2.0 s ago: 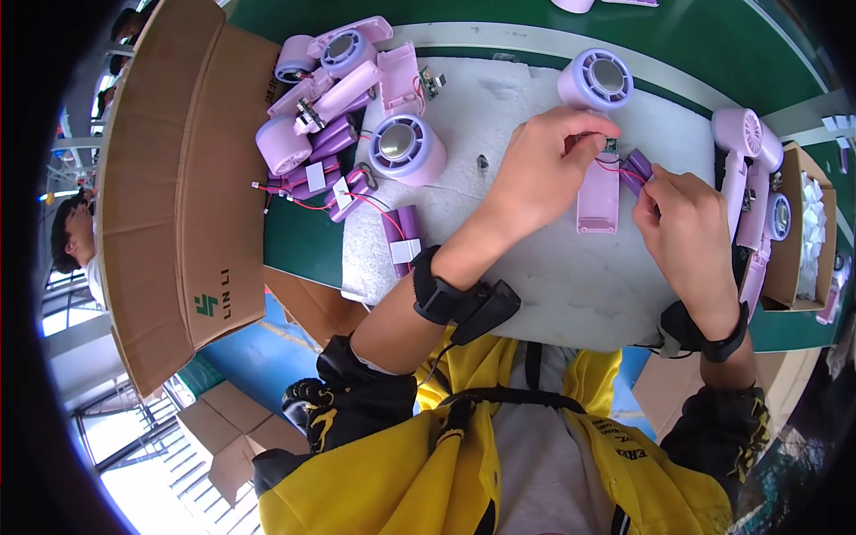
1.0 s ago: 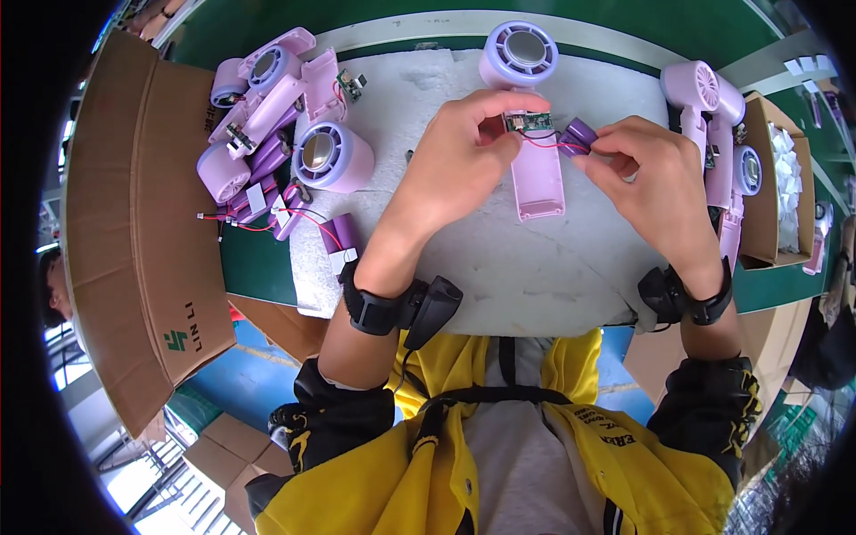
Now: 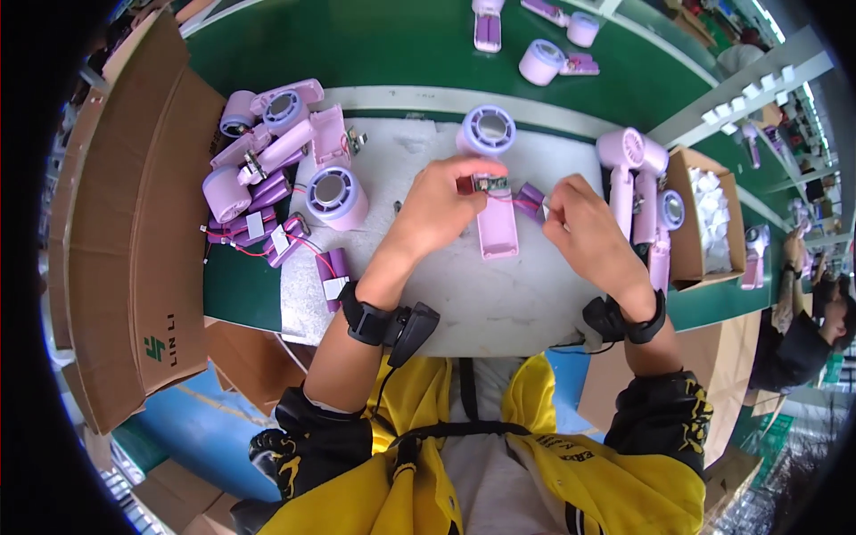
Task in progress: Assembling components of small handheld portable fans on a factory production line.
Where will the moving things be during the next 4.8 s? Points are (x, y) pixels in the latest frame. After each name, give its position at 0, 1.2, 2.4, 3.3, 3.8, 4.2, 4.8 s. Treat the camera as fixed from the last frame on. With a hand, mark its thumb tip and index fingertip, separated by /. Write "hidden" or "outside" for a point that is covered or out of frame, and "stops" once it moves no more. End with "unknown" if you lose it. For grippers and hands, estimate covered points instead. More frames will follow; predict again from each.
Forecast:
pink handheld fan with lavender head: (488, 144) (483, 156) (479, 160) (484, 163) (492, 162) (502, 161) (500, 158)
purple battery pack with wires: (531, 202) (527, 256) (494, 250) (501, 247) (504, 246) (513, 243) (509, 233)
left hand: (479, 197)/(501, 173) (488, 206)/(501, 179) (486, 202)/(502, 178) (480, 205)/(507, 181) (486, 202)/(511, 181) (495, 205)/(513, 181) (504, 230)/(512, 183)
right hand: (553, 216)/(559, 208) (546, 260)/(511, 184) (508, 277)/(499, 208) unknown

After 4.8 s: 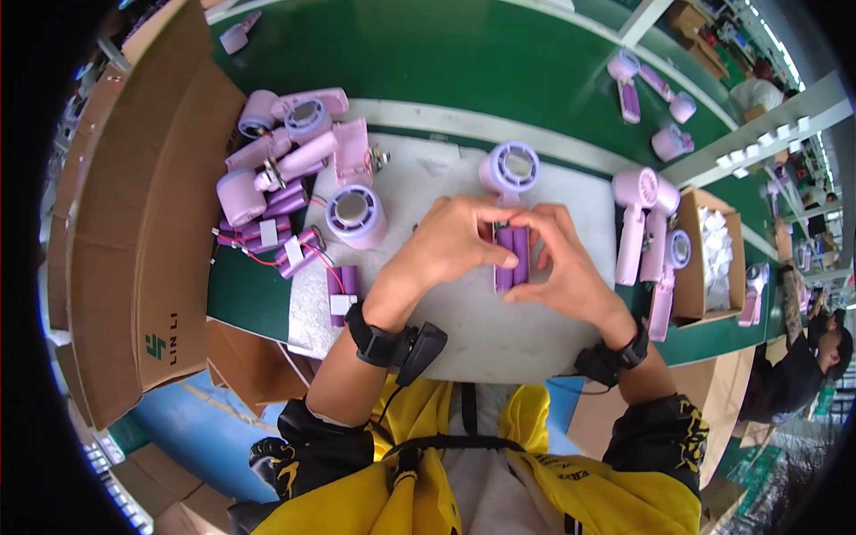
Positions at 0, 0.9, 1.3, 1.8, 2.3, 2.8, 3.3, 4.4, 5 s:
pink handheld fan with lavender head: (510, 183) (551, 162) (559, 57) stops
purple battery pack with wires: (512, 258) (550, 221) (554, 78) stops
pink handheld fan with lavender head: (354, 209) (354, 209) (358, 223) (462, 218) (516, 217) (502, 256) (511, 206) (526, 191) (526, 191)
purple battery pack with wires: (344, 296) (344, 296) (344, 296) (344, 296) (380, 222) (522, 224) (542, 217) (542, 248) (543, 251)
purple battery pack with wires: (298, 251) (298, 251) (298, 251) (329, 237) hidden hidden hidden hidden hidden
left hand: (512, 259)/(522, 212) (531, 222)/(538, 184) (470, 159)/(463, 149) (348, 235)/(334, 221) (366, 241)/(379, 222) (542, 186)/(554, 183) (476, 265)/(475, 228) (492, 256)/(512, 232) (481, 246)/(506, 243)
right hand: (510, 289)/(516, 228) (543, 238)/(540, 196) (445, 204)/(431, 175) (464, 242)/(466, 184) (520, 220)/(499, 206) (517, 233)/(507, 187) (512, 229)/(521, 223) (516, 250)/(520, 235) (511, 253)/(520, 242)

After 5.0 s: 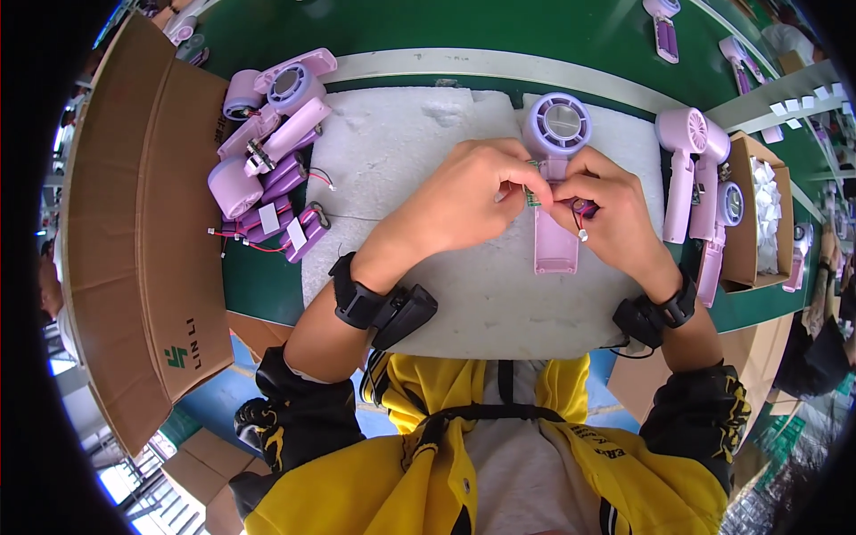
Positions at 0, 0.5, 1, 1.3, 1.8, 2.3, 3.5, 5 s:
purple battery pack with wires: (584, 207) (579, 216) (582, 211) (584, 208) (587, 202) (580, 209) (580, 207) (578, 240)
left hand: (513, 205)/(541, 201) (525, 212)/(552, 202) (527, 221)/(534, 208) (546, 208)/(527, 201) (530, 162)/(524, 187) (530, 181)/(526, 189) (517, 203)/(524, 167) (519, 193)/(537, 170)
right hand: (548, 210)/(557, 198) (548, 212)/(555, 198) (553, 200)/(561, 198) (548, 199)/(555, 192) (546, 189)/(555, 187) (539, 199)/(548, 194) (540, 201)/(544, 196) (547, 197)/(555, 167)

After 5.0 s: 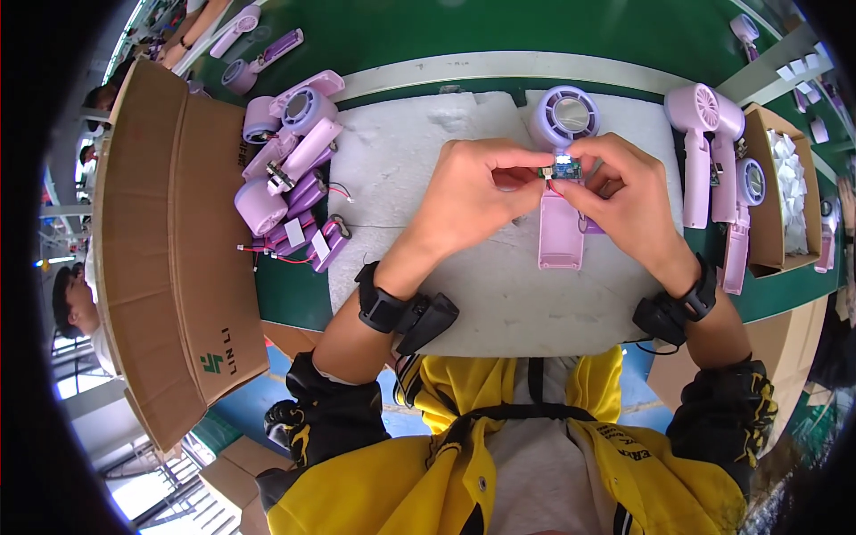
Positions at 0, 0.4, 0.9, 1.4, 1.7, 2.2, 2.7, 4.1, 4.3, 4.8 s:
pink handheld fan with lavender head: (564, 131) (564, 131) (564, 131) (566, 131) (566, 133) (565, 132) (566, 132) (541, 121) stops
purple battery pack with wires: (594, 225) (594, 225) (594, 225) (594, 225) (594, 225) (594, 225) (594, 225) (597, 190) stops
left hand: (534, 186)/(550, 161) (535, 191)/(556, 166) (537, 195)/(551, 161) (542, 201)/(550, 161) (548, 203)/(558, 159) (545, 202)/(559, 160) (541, 182)/(560, 158) (528, 185)/(555, 159) (524, 189)/(555, 163) (533, 185)/(561, 159)
right hand: (562, 188)/(567, 157) (564, 193)/(571, 162) (560, 190)/(568, 162) (567, 179)/(571, 165) (572, 185)/(575, 173) (572, 187)/(581, 174) (570, 188)/(578, 174) (627, 202)/(625, 187) (628, 203)/(624, 191) (631, 193)/(626, 180)

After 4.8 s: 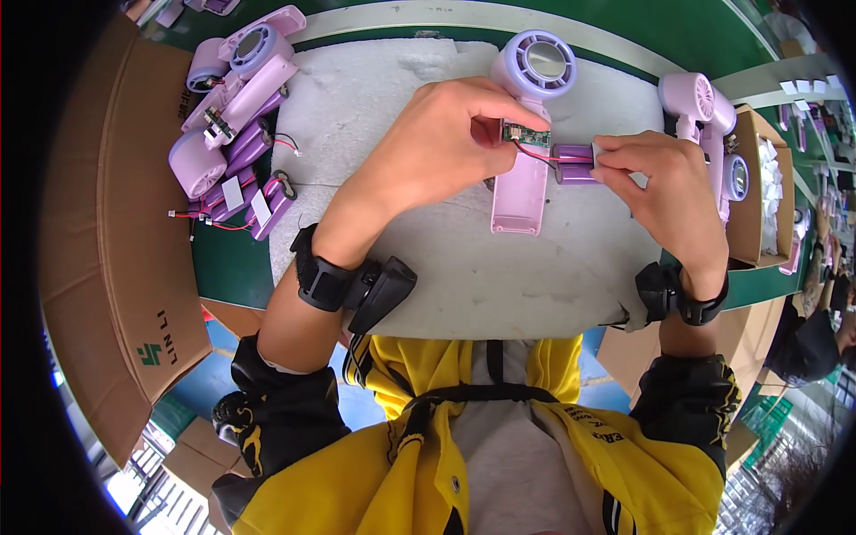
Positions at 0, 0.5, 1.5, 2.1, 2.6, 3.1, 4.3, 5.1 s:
pink handheld fan with lavender head: (534, 83) (542, 87) (558, 82) (559, 78) (561, 76) (558, 79) (555, 80) (545, 83)
purple battery pack with wires: (578, 165) (581, 166) (602, 170) (611, 186) (604, 214) (602, 202) (542, 192) (528, 186)
left hand: (506, 151)/(540, 126) (516, 154)/(550, 129) (540, 144)/(565, 118) (547, 144)/(568, 116) (551, 141)/(571, 116) (551, 138)/(572, 116) (543, 125)/(567, 112) (547, 155)/(564, 119)
right hand: (610, 171)/(606, 157) (610, 174)/(610, 161) (597, 187)/(588, 147) (613, 199)/(605, 167) (629, 261)/(600, 140) (615, 250)/(600, 141) (562, 226)/(562, 166) (543, 207)/(556, 144)

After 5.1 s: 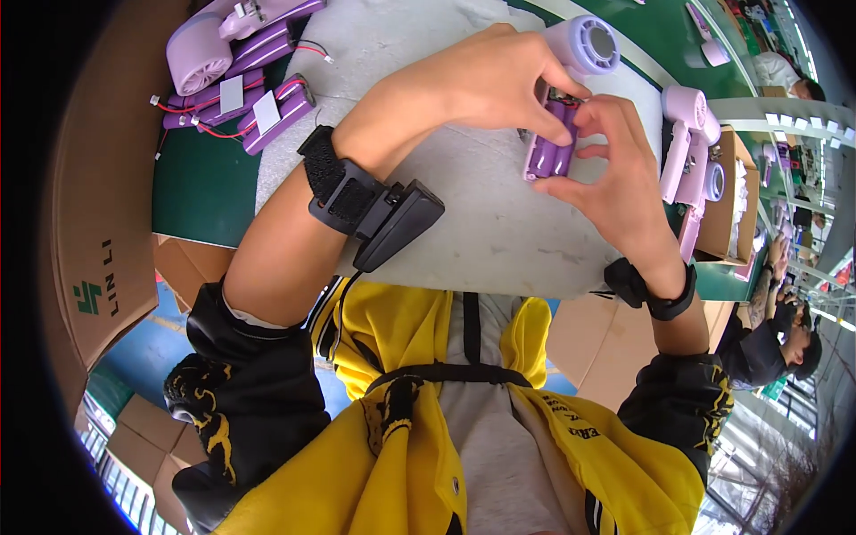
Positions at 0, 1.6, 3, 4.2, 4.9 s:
pink handheld fan with lavender head: (579, 59) outside (754, 78) stops
purple battery pack with wires: (552, 144) (669, 13) (771, 96) stops
pink handheld fan with round grille: (682, 126) hidden (527, 107) (563, 120) (533, 93)
purple battery pack with wires: hidden (315, 135) (257, 129) (544, 37) (560, 93)
left hand: (561, 125)/(578, 97) (533, 80)/(541, 49) (269, 151)/(280, 97) (552, 10)/(530, 10) (506, 144)/(511, 79)
right hand: (545, 174)/(571, 116) (614, 48)/(625, 16) (516, 88)/(532, 24) (644, 73)/(595, 14) (597, 52)/(564, 57)

